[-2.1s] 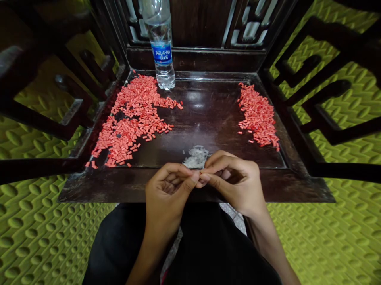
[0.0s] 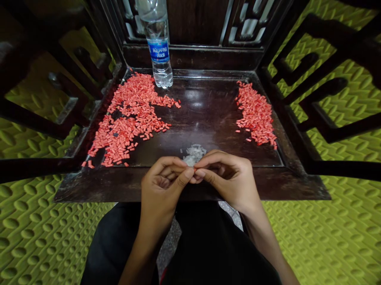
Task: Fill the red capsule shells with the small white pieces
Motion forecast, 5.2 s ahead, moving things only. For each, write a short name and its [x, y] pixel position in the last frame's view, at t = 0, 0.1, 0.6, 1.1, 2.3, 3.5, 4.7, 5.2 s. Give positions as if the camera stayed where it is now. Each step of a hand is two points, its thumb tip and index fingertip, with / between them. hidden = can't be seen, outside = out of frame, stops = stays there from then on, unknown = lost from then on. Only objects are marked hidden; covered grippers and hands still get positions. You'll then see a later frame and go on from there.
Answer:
red capsule shell: [195, 169] [195, 169] [195, 169] [195, 169] [192, 170] [247, 128] hidden hidden
left hand: [196, 169]/[186, 168] [197, 169]/[186, 167] [198, 169]/[186, 168] [197, 169]/[185, 165] [196, 167]/[187, 160] [132, 162]/[133, 163] [177, 162]/[173, 161] [175, 163]/[179, 159]
right hand: [191, 174]/[195, 170] [192, 173]/[196, 170] [191, 177]/[197, 172] [189, 173]/[197, 172] [193, 171]/[192, 175] [249, 131]/[246, 129] [200, 166]/[199, 169] [215, 156]/[198, 158]

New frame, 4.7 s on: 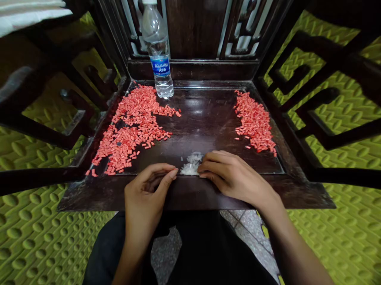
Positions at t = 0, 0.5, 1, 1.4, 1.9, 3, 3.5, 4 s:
red capsule shell: [177, 169] [178, 170] [180, 170] [181, 170] [183, 172] [183, 172] [184, 173] [185, 174]
left hand: [178, 170]/[175, 169] [176, 171]/[180, 167] [178, 170]/[178, 168] [178, 170]/[180, 168] [180, 174]/[187, 172] stops
right hand: [201, 173]/[200, 177] [215, 163]/[199, 165] [217, 162]/[203, 165] [223, 162]/[201, 162] [202, 168]/[188, 172] [196, 171]/[179, 174] [196, 172]/[178, 174] [196, 178]/[176, 174]

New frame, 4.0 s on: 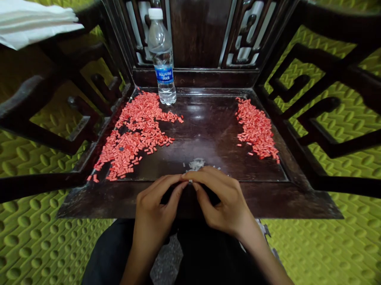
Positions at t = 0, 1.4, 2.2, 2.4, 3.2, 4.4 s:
right hand: [199, 185]/[179, 181] [196, 184]/[191, 184] [197, 183]/[192, 187] [196, 186]/[190, 190] [194, 186]/[186, 188] [193, 186]/[190, 194]

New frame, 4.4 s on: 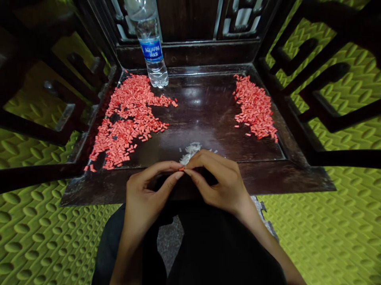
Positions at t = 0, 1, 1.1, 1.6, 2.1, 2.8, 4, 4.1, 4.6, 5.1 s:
red capsule shell: [182, 169] [183, 171] [183, 171] [182, 173] [182, 173] [182, 169] [214, 139] [232, 127] hidden hidden
left hand: [181, 172]/[182, 168] [180, 173]/[183, 177] [180, 173]/[183, 178] [180, 174]/[182, 179] [179, 175]/[182, 176] [179, 172]/[181, 171] [142, 160]/[140, 148] [139, 159]/[136, 149] [132, 161]/[136, 156] [136, 160]/[142, 157]
right hand: [188, 169]/[185, 177] [188, 172]/[183, 177] [188, 172]/[183, 178] [186, 174]/[183, 181] [185, 173]/[183, 179] [186, 169]/[182, 174] [217, 140]/[215, 141] [234, 131]/[233, 131] [205, 153]/[195, 149] [196, 160]/[191, 167]

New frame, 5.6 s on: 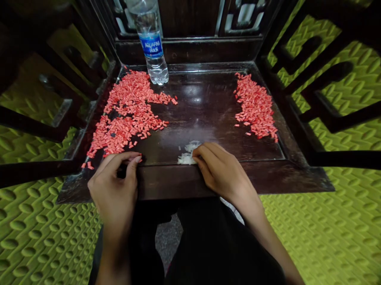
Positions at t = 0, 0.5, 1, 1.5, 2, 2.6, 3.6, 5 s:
red capsule shell: [141, 161] [142, 160] [184, 159] [188, 161] [188, 152] [199, 166] stops
small white piece: hidden hidden hidden hidden [195, 155] [202, 166] [200, 163] [201, 162]
left hand: [138, 156]/[141, 158] [135, 155]/[137, 158] [180, 158]/[183, 162] [187, 161]/[190, 161] [187, 156]/[194, 147] [195, 167]/[200, 165] stops
right hand: [197, 158]/[194, 164] [204, 157]/[192, 158] [210, 159]/[192, 159] [206, 158]/[196, 164] [213, 159]/[194, 158] [202, 164]/[198, 166] [201, 163]/[198, 165] [203, 160]/[200, 163]

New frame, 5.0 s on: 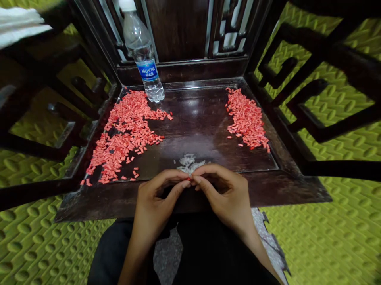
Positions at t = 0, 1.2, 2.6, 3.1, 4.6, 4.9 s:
left hand: [188, 181]/[190, 179] [187, 181]/[189, 178] [187, 180]/[186, 177] [187, 179]/[187, 171] stops
right hand: [195, 175]/[191, 178] [194, 177]/[190, 181] [193, 178]/[189, 182] [192, 179]/[190, 183] [188, 181]/[185, 183] [190, 180]/[186, 185]

